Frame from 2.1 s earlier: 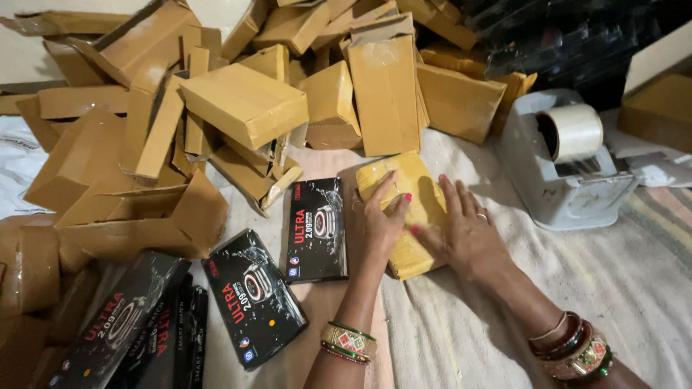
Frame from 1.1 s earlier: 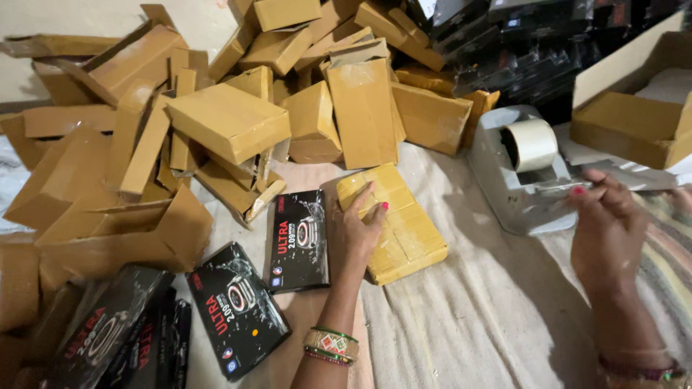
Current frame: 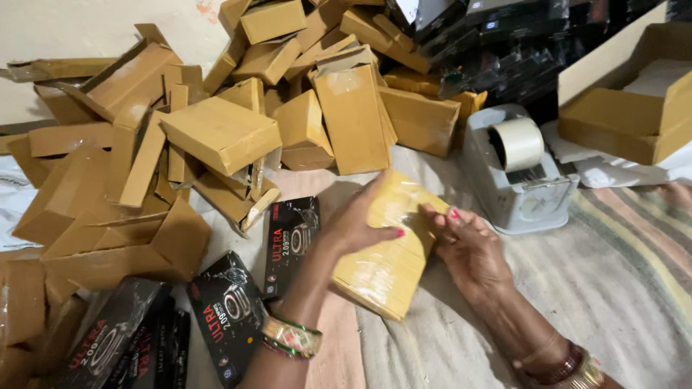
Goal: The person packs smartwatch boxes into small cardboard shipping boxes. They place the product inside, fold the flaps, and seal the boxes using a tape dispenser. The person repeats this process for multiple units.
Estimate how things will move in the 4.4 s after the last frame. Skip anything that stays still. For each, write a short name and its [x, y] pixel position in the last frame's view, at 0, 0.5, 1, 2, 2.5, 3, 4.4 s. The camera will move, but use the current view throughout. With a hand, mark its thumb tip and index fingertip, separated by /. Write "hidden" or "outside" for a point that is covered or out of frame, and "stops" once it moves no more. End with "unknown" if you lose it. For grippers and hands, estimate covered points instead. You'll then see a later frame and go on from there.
small taped yellow-brown cardboard box: [389, 244] [408, 248] [391, 246] [388, 245] [388, 245] [388, 247] [389, 241]
left hand: [398, 234]/[381, 169] [426, 261]/[415, 171] [403, 250]/[380, 169] [403, 249]/[374, 168] [405, 248]/[362, 170] [403, 249]/[365, 173] [401, 244]/[373, 175]
right hand: [454, 217]/[452, 217] [485, 215]/[480, 211] [423, 204]/[424, 211] [403, 203]/[452, 149] [397, 168]/[404, 176] [397, 175]/[407, 170] [547, 207]/[550, 207]

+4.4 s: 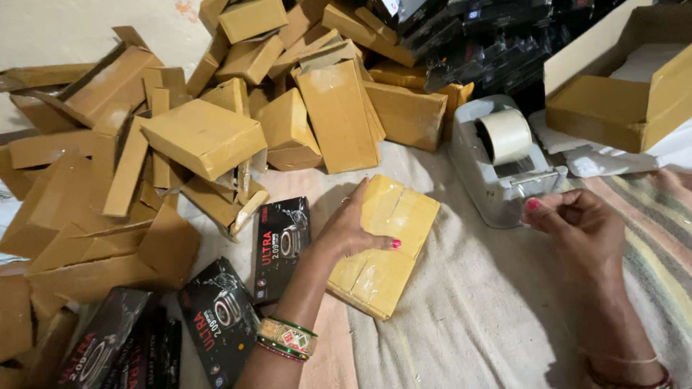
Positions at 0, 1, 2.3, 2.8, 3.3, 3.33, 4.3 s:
small taped yellow-brown cardboard box: [382, 245] [382, 247] [377, 249] [367, 256] [372, 251] [372, 252] [380, 258]
left hand: [394, 248]/[363, 177] [395, 250]/[362, 176] [392, 248]/[358, 185] [372, 242]/[308, 234] [422, 294]/[366, 246] [422, 292]/[367, 246] [384, 270]/[405, 215]
right hand: [541, 207]/[545, 207] [401, 193]/[426, 176] [403, 212]/[436, 199] [467, 218]/[475, 205] [529, 163]/[529, 168] [531, 164]/[530, 168] [552, 235]/[554, 233]

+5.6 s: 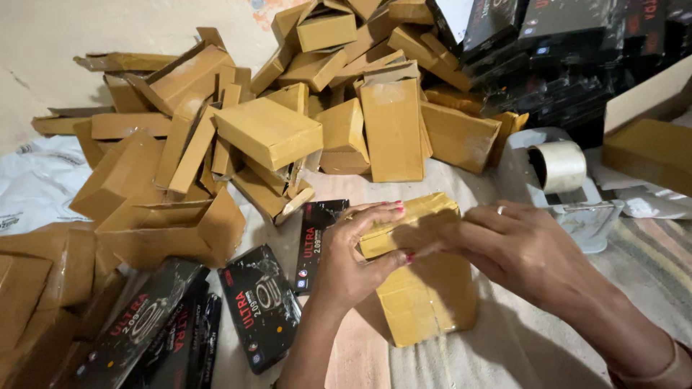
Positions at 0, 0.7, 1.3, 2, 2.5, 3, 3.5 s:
small taped yellow-brown cardboard box: [419, 270] [418, 276] [420, 279] [409, 318] [408, 325] [423, 289] [442, 281]
left hand: [410, 257]/[402, 215] [392, 222]/[393, 212] [414, 242]/[400, 222] [352, 302]/[331, 313] [370, 309]/[331, 313] [375, 332]/[350, 295] [406, 309]/[398, 286]
right hand: [456, 250]/[451, 238] [430, 237]/[447, 198] [425, 222]/[420, 213] [431, 269]/[446, 229] [421, 285]/[427, 241] [488, 255]/[483, 224] [418, 312]/[416, 280]

